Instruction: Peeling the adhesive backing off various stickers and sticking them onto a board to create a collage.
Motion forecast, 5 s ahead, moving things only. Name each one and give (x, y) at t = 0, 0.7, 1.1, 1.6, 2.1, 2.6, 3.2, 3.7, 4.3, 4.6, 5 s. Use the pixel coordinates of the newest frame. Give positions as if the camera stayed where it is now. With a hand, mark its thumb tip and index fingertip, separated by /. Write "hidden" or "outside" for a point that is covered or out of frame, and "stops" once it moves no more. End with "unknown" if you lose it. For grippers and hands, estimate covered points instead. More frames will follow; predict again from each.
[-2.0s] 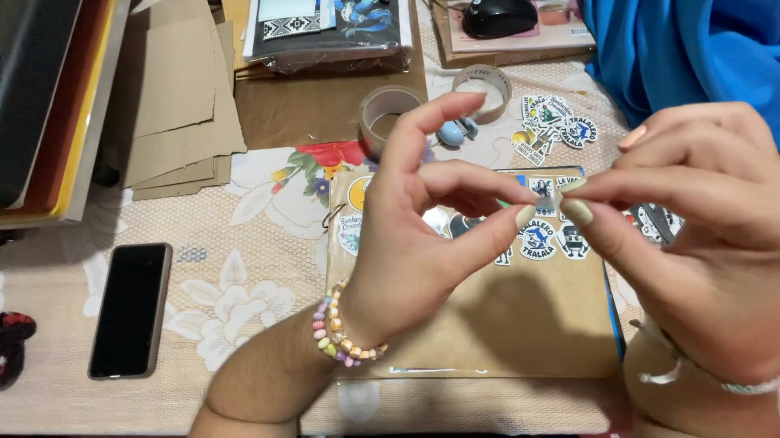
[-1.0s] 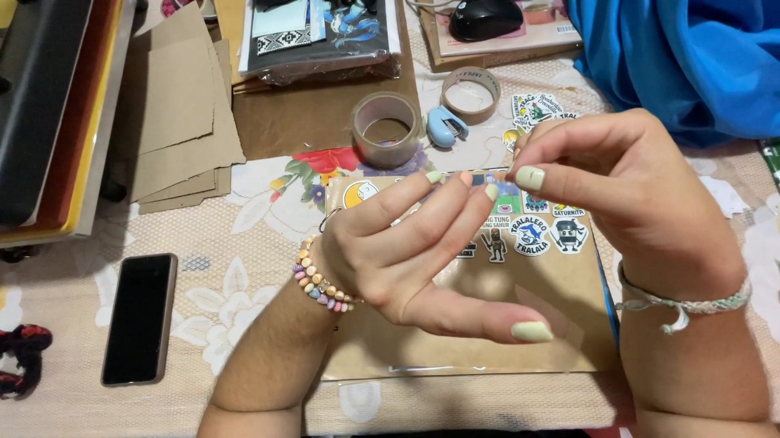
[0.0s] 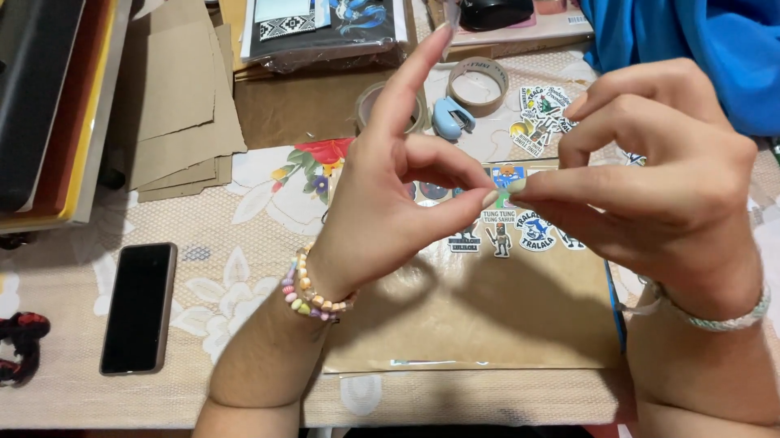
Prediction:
small piece of clear tape: (503, 195) (523, 192) (522, 185) (516, 178) (513, 179) (541, 167) (530, 198) (523, 180) (524, 208) (545, 198) (518, 200)
small piece of clear tape: (451, 16) (494, 57) (464, 52) (432, 32) (435, 32) (440, 25) (600, 397) (560, 397) (508, 397) (317, 61) (466, 50)
left hand: (493, 197)/(438, 36) (509, 195)/(466, 76) (511, 192)/(442, 66) (503, 186)/(421, 47) (503, 183)/(422, 45) (515, 208)/(417, 59) (525, 336)/(551, 365) (515, 279)/(518, 285) (467, 407)/(491, 231) (519, 237)/(337, 110) (499, 215)/(462, 61)
right hand: (519, 193)/(519, 186) (534, 195)/(543, 190) (521, 195)/(554, 183) (524, 172)/(542, 191) (542, 195)/(531, 183) (543, 164)/(566, 160) (544, 201)/(549, 177) (547, 229)/(539, 160) (571, 214)/(543, 220) (561, 211)/(566, 215) (559, 273)/(550, 225)

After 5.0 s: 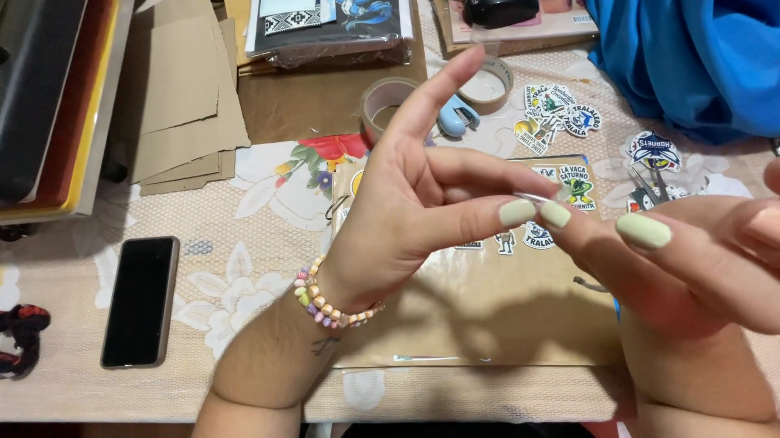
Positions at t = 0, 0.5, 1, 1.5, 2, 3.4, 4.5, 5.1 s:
small piece of clear tape: (534, 198) (537, 190) (511, 182) (515, 170) (513, 174) (511, 174) (515, 168) (522, 164)
small piece of clear tape: (487, 46) (478, 60) (429, 32) hidden hidden hidden hidden hidden
left hand: (519, 212)/(479, 58) (505, 194)/(476, 71) (504, 182)/(420, 39) (503, 179)/(390, 38) (507, 181)/(399, 43) (499, 182)/(421, 48) (517, 180)/(411, 56) (508, 175)/(410, 46)
right hand: (572, 273)/(564, 224) (621, 217)/(562, 215) (554, 206)/(534, 201) (517, 176)/(544, 146) (517, 172)/(543, 165) (521, 167)/(539, 169) (544, 157)/(547, 155) (524, 183)/(563, 110)

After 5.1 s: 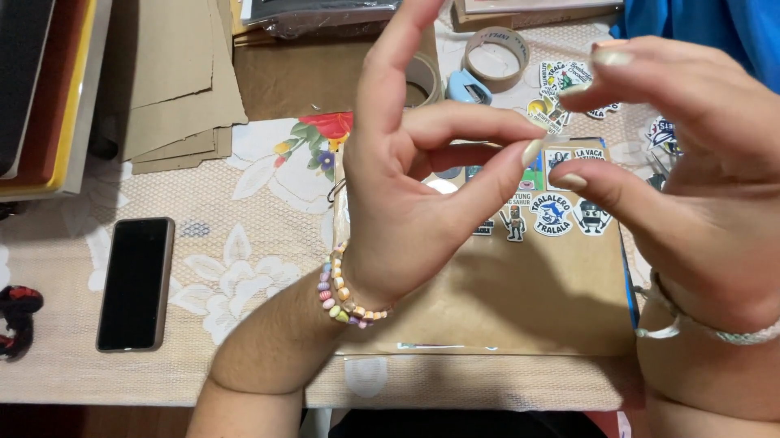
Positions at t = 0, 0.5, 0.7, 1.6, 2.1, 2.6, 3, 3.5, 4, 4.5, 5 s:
black-handled scissors: (662, 168) (662, 168) (662, 168) (662, 168) (662, 168) (662, 168) (696, 209) (711, 215) (594, 293) (585, 260) (587, 254)
small piece of clear tape: (551, 140) (552, 138) (552, 139) (552, 133) (543, 133) (550, 131) (564, 159) (567, 165) (607, 203) (593, 190) (591, 179)
small piece of clear tape: hidden hidden hidden hidden hidden (485, 2) (527, 27) (527, 27) (552, 67) (530, 52) (531, 43)
left hand: (534, 152)/(427, 1) (541, 154)/(439, 7) (544, 153)/(449, 10) (546, 148)/(453, 6) (542, 146)/(446, 4) (539, 151)/(464, 9) (556, 169)/(500, 39) (559, 175)/(500, 36) (587, 211)/(535, 78) (577, 200)/(517, 68) (569, 184)/(516, 65)
right hand: (547, 162)/(597, 80) (551, 140)/(571, 128) (555, 136)/(573, 134) (572, 116)/(577, 130) (573, 116)/(574, 130) outside/(775, 64) (695, 254)/(706, 229) (713, 252)/(724, 211) (537, 325)/(569, 275) (523, 286)/(559, 250) (528, 272)/(558, 254)

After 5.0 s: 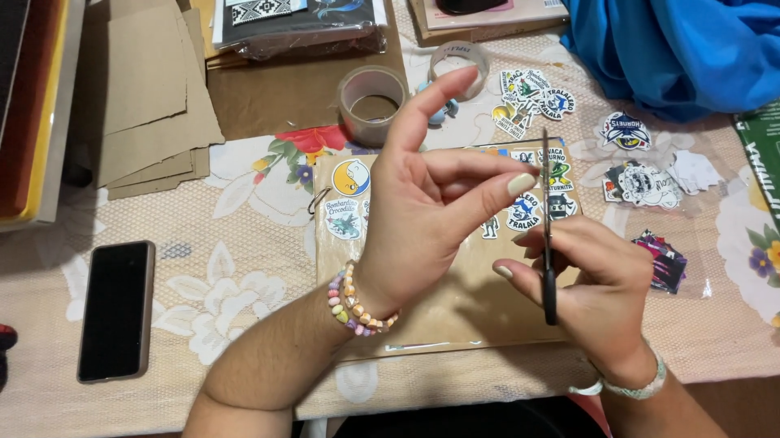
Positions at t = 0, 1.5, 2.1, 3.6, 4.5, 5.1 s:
black-handled scissors: (547, 243) (641, 198) (639, 215) stops
small piece of clear tape: (477, 58) (544, 164) (542, 193) (525, 194) (528, 186) (531, 205)
left hand: (520, 180)/(467, 78) (518, 193)/(537, 161) (518, 199)/(528, 193) (496, 200)/(537, 211) (518, 176)/(513, 180) (512, 201)/(517, 203)
right hand: (499, 266)/(525, 247) (641, 235)/(645, 209) (546, 202)/(565, 169) (535, 185)/(532, 176) (537, 210)/(546, 188) (570, 212)/(550, 208)

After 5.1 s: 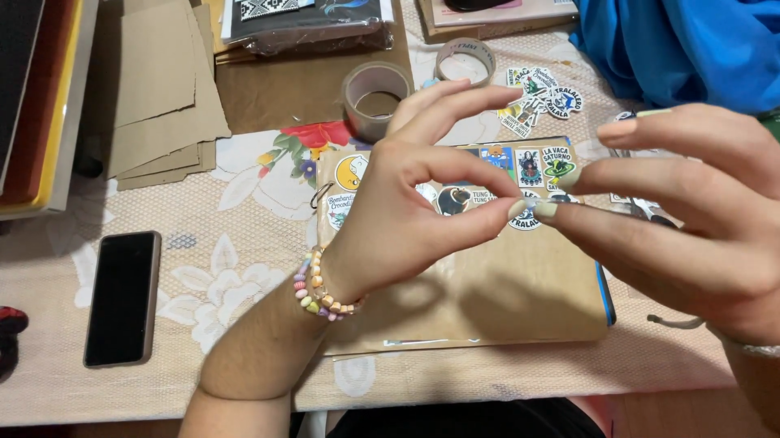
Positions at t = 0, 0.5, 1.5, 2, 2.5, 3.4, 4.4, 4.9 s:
black-handled scissors: (642, 209) (642, 209) (642, 209) (642, 209) (642, 209) (642, 209) (638, 209) (596, 311)
small piece of clear tape: (533, 204) (545, 210) (544, 209) (561, 216) (553, 199) (558, 202) (577, 217) (589, 238)
left hand: (514, 199)/(518, 202) (523, 209)/(545, 192) (526, 212)/(532, 201) (536, 213)/(553, 192) (524, 192)/(534, 189) (534, 204)/(545, 193) (552, 223)/(557, 208) (559, 243)/(569, 229)
right hand: (572, 211)/(552, 208) (575, 235)/(563, 221) (628, 227)/(562, 214) (576, 239)/(574, 215) (555, 204)/(585, 192) (566, 210)/(586, 189) (651, 246)/(666, 219) (540, 350)/(560, 301)

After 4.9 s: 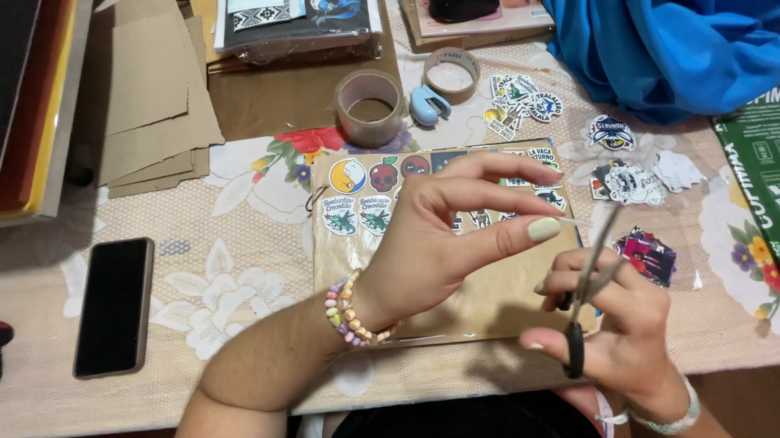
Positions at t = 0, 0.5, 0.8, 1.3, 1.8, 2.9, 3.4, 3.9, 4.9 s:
black-handled scissors: (581, 296) (559, 262) (556, 255) (560, 257) (583, 280) (660, 268) (659, 187) (673, 160) hidden
small piece of clear tape: (570, 221) (570, 218) (563, 214) (556, 205) hidden hidden hidden hidden hidden
round Tralalero shark sticker: (545, 107) (545, 107) (545, 107) (545, 107) (545, 107) (545, 107) (545, 107) (545, 107) (565, 81)
left hand: (544, 227)/(552, 214) (543, 219)/(546, 210) (539, 217)/(543, 208) (536, 209)/(540, 198) (464, 150)/(502, 95) (467, 160)/(482, 79) (421, 152)/(420, 132) (347, 92)/(380, 79) (383, 99)/(404, 91)
right hand: (531, 339)/(548, 291) (505, 291)/(528, 251) (504, 291)/(525, 243) (510, 285)/(526, 259) (650, 347)/(563, 346) (647, 322)/(596, 276) (659, 216)/(672, 181) unknown

